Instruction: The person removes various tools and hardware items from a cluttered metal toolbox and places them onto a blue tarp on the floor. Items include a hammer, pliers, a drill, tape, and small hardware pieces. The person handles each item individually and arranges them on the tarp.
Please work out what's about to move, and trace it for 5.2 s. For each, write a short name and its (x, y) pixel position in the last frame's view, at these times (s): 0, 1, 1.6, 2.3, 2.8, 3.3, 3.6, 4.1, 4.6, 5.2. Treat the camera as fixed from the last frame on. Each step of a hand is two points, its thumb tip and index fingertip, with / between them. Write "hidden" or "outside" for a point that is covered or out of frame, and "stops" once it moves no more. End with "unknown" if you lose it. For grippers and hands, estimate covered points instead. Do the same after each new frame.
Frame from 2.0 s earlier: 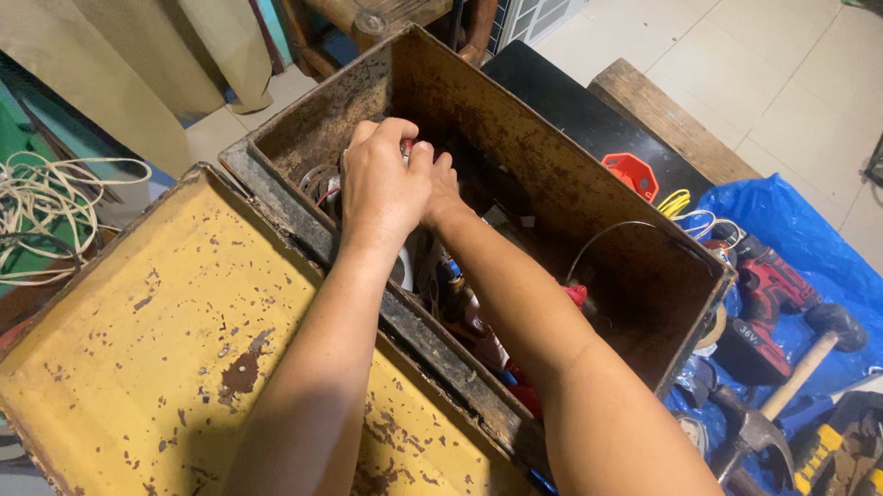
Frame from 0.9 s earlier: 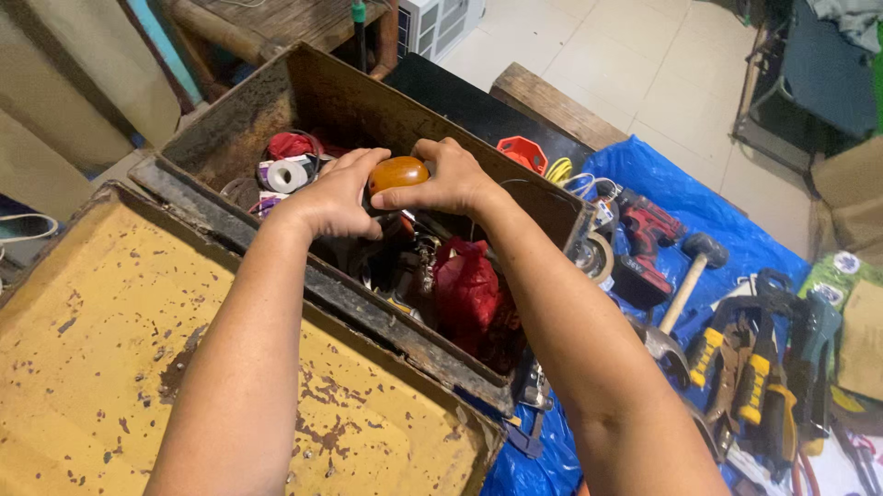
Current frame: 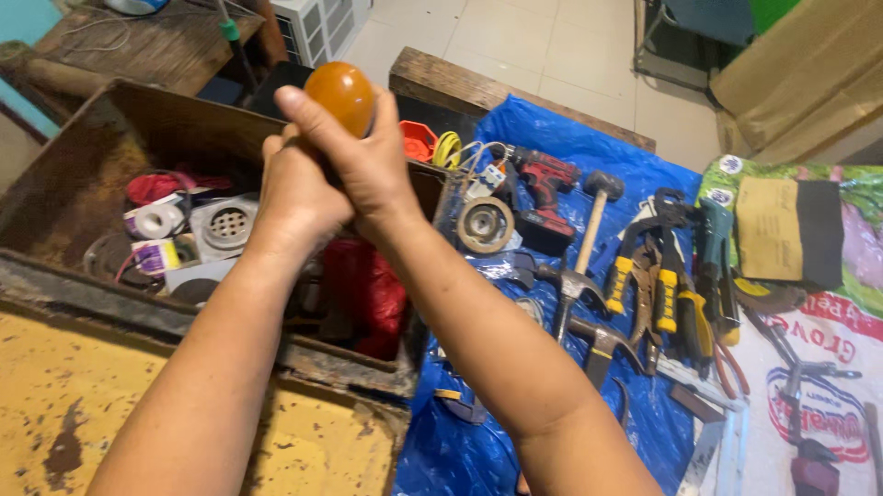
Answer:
amber signal lamp: (338, 98) (537, 146) (523, 157) (534, 162) (512, 165) (509, 170) (508, 173) stops
square metal floor drain with grey plate: (226, 229) (226, 229) (226, 229) (226, 229) (226, 229) (226, 229) (226, 229) (226, 229) (230, 203) (245, 229)
left hand: (364, 178)/(328, 123) (481, 215)/(464, 156) (480, 214)/(469, 163) (482, 215)/(472, 166) (481, 215)/(470, 166) (479, 181)/(457, 152) (459, 209)/(444, 156) (273, 221)/(267, 167) (194, 219)/(182, 177) (197, 198)/(177, 178)
right hand: (296, 100)/(332, 81) (520, 150)/(532, 139) (510, 163)/(522, 151) (527, 152)/(524, 151) (501, 158)/(525, 146) (486, 173)/(503, 137) (448, 197)/(447, 151) (294, 188)/(266, 145) (226, 254)/(221, 232) (265, 252)/(271, 238)

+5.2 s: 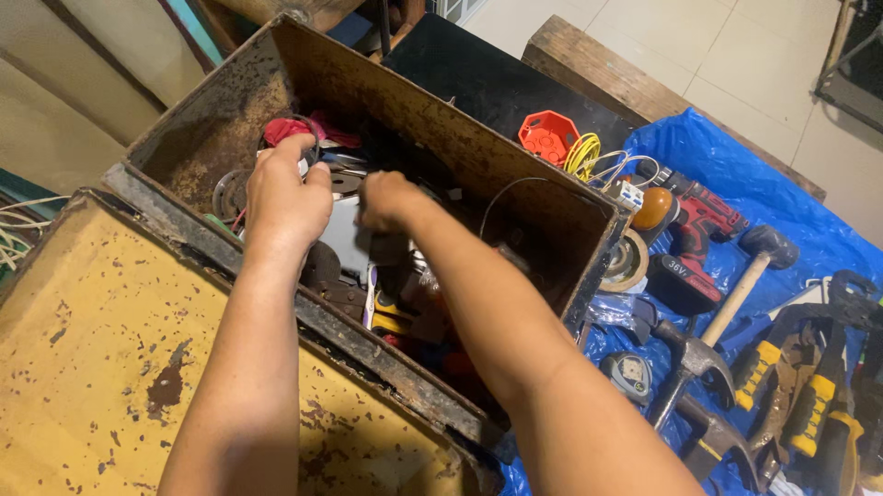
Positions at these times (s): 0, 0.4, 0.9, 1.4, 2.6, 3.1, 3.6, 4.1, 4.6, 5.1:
square metal floor drain with grey plate: (346, 193) (350, 195) (350, 190) (320, 162) (294, 176) (500, 217) (776, 425) outside outside outside
left hand: (320, 168)/(305, 140) (323, 166)/(309, 141) (326, 166)/(314, 144) (324, 167)/(309, 145) (270, 141)/(240, 129) (378, 120)/(466, 146) (741, 348)/(702, 321) (749, 458)/(720, 432) (775, 454)/(754, 432) outside
right hand: (364, 227)/(372, 212) (364, 228)/(381, 201) (358, 229)/(393, 180) (329, 187)/(340, 163) (291, 203)/(298, 157) (476, 245)/(526, 206) (776, 420)/(796, 391) outside outside outside

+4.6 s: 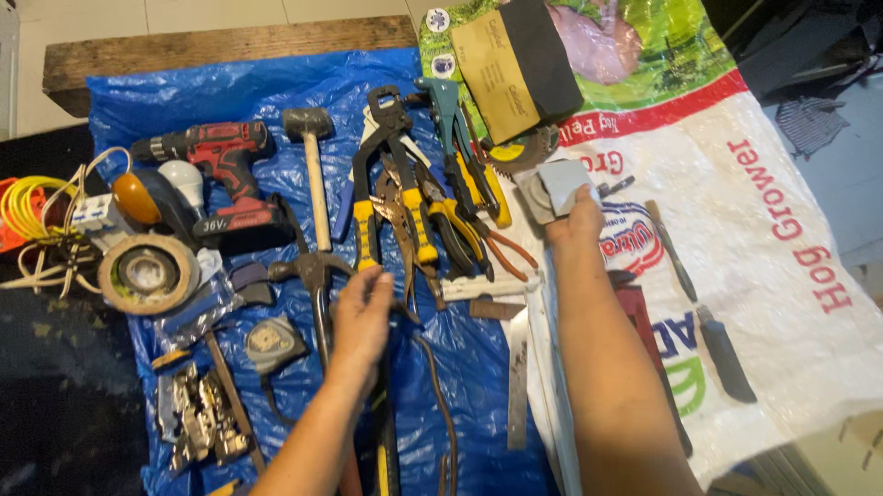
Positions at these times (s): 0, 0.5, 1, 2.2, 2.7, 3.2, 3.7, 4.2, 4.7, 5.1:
square metal floor drain with grey plate: (555, 190) (578, 158) (593, 134) (561, 154) stops
left hand: (387, 279)/(384, 270) (557, 181)/(538, 151) (561, 190)/(568, 152) outside outside outside outside outside outside outside
right hand: (586, 185)/(570, 175) (614, 152)/(604, 145) (593, 152)/(632, 150) outside outside outside outside outside outside outside

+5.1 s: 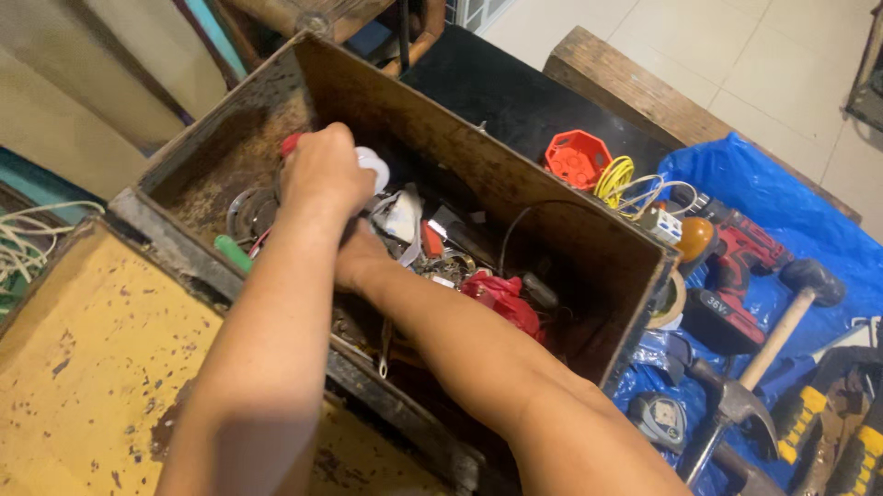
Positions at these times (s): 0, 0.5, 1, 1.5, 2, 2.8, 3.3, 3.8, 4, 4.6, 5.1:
white tape roll: (368, 169) (353, 154) (362, 153) (439, 172) (665, 321) outside (714, 486) (661, 388) (655, 344) hidden hidden
small clear round plastic container: hidden hidden (412, 197) (541, 260) outside outside outside outside outside hidden hidden
left hand: (365, 177)/(343, 154) (346, 154)/(316, 130) (357, 128)/(374, 145) (448, 154)/(467, 155) (645, 302)/(656, 303) outside/(717, 492) (696, 466)/(700, 463) (635, 375)/(631, 359) (622, 363)/(598, 334) (685, 378)/(680, 322) (626, 279)/(628, 238)
right hand: (301, 264)/(316, 237) (317, 270)/(307, 227) (444, 219)/(431, 169) (458, 278)/(536, 225) (674, 443)/(829, 405) outside outside (655, 409)/(683, 377) (625, 349)/(659, 319) (607, 332)/(613, 304) (613, 290)/(636, 245)

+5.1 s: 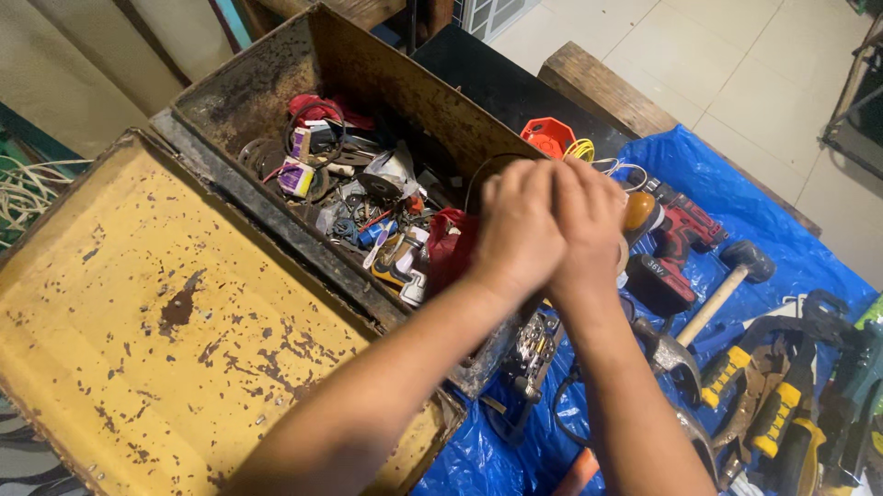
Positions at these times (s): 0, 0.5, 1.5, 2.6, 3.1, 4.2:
left hand: (553, 198)/(556, 164) (372, 131)/(376, 118) (332, 174)/(329, 167) (299, 122)/(293, 107) (317, 149)/(305, 144) (330, 129)/(325, 128)
right hand: (543, 205)/(558, 164) (384, 134)/(384, 124) (381, 147)/(378, 149) (394, 121)/(397, 107) (380, 120)/(380, 110) (385, 111)/(384, 106)

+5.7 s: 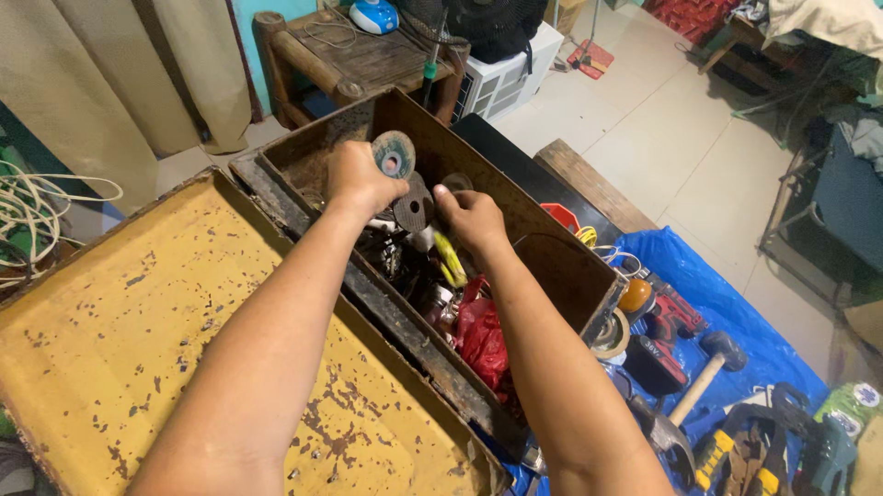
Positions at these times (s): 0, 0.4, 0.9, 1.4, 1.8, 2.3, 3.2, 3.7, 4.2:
green-labelled grinding disc: (393, 156) (392, 138) (402, 150) (410, 148) (468, 154) (544, 170) outside outside outside
black cutting disc with metal hardware pieces: (414, 205) (428, 191) (425, 194) (470, 170) (521, 190) (605, 223) outside outside outside
left hand: (405, 187)/(381, 167) (423, 158)/(407, 147) (409, 142)/(414, 143) (419, 140)/(422, 136) (487, 156)/(478, 141) (567, 173)/(563, 155) outside outside outside
right hand: (433, 194)/(444, 204) (435, 190)/(432, 195) (431, 178)/(433, 186) (479, 169)/(485, 169) (524, 190)/(522, 190) (611, 229)/(600, 222) outside outside outside

